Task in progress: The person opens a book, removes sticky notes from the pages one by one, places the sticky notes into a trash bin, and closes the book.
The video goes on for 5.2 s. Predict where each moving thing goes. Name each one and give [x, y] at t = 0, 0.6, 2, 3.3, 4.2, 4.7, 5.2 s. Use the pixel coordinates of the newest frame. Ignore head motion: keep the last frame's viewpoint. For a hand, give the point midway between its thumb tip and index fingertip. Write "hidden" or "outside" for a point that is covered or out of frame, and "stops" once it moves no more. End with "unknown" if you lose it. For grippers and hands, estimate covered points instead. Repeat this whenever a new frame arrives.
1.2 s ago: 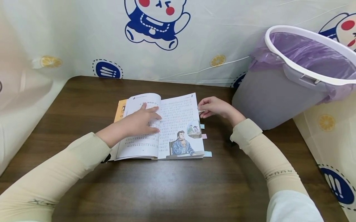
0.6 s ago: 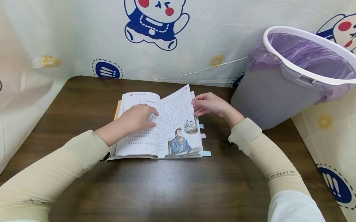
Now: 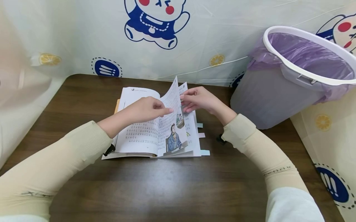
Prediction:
left hand: [163, 114] [174, 118] [130, 111] [146, 119] [155, 140] stops
right hand: [175, 99] [173, 99] [190, 113] [184, 120] [179, 131] [174, 135] [180, 136]

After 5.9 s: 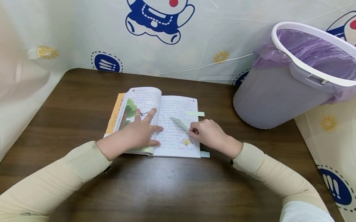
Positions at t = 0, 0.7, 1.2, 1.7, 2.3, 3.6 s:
pale green square sticky note: [180, 124] [185, 121] [187, 121] [191, 120] [197, 115] [225, 83]
right hand: [186, 133] [188, 132] [190, 131] [197, 127] [203, 120] [235, 89]

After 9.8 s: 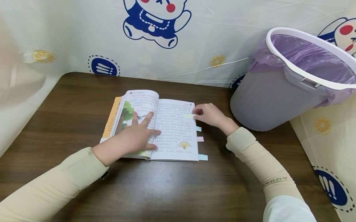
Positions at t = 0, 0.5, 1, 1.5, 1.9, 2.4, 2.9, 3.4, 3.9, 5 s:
narrow pale green sticky tab: [191, 117] [192, 116] [193, 116] [195, 118] [197, 113] [203, 110] [209, 105] [214, 99] [233, 89] [305, 49]
right hand: [188, 116] [190, 117] [191, 118] [193, 119] [196, 115] [201, 110] [210, 104] [217, 97] [235, 88] [314, 48]

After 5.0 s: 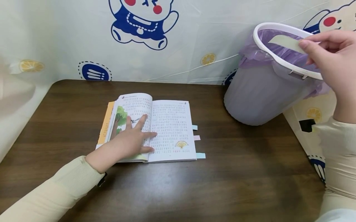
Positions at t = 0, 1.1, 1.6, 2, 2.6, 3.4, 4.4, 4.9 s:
left hand: [150, 143] [150, 143] [150, 143] [150, 143] [150, 143] [149, 143] [140, 135] [138, 127]
right hand: [297, 42] [305, 54] [304, 45] [271, 58] [211, 90] [189, 126] [186, 124] [183, 117]

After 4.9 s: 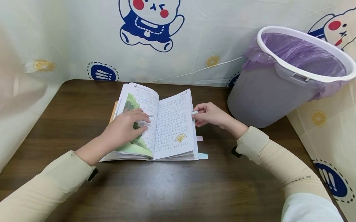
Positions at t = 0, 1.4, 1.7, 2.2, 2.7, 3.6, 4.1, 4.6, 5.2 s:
left hand: [143, 125] [153, 111] [145, 114] [129, 121] [124, 121] [150, 138] [156, 143] stops
right hand: [187, 117] [171, 108] [178, 114] [180, 123] [179, 126] [179, 127] [180, 129] [181, 137] [176, 148]

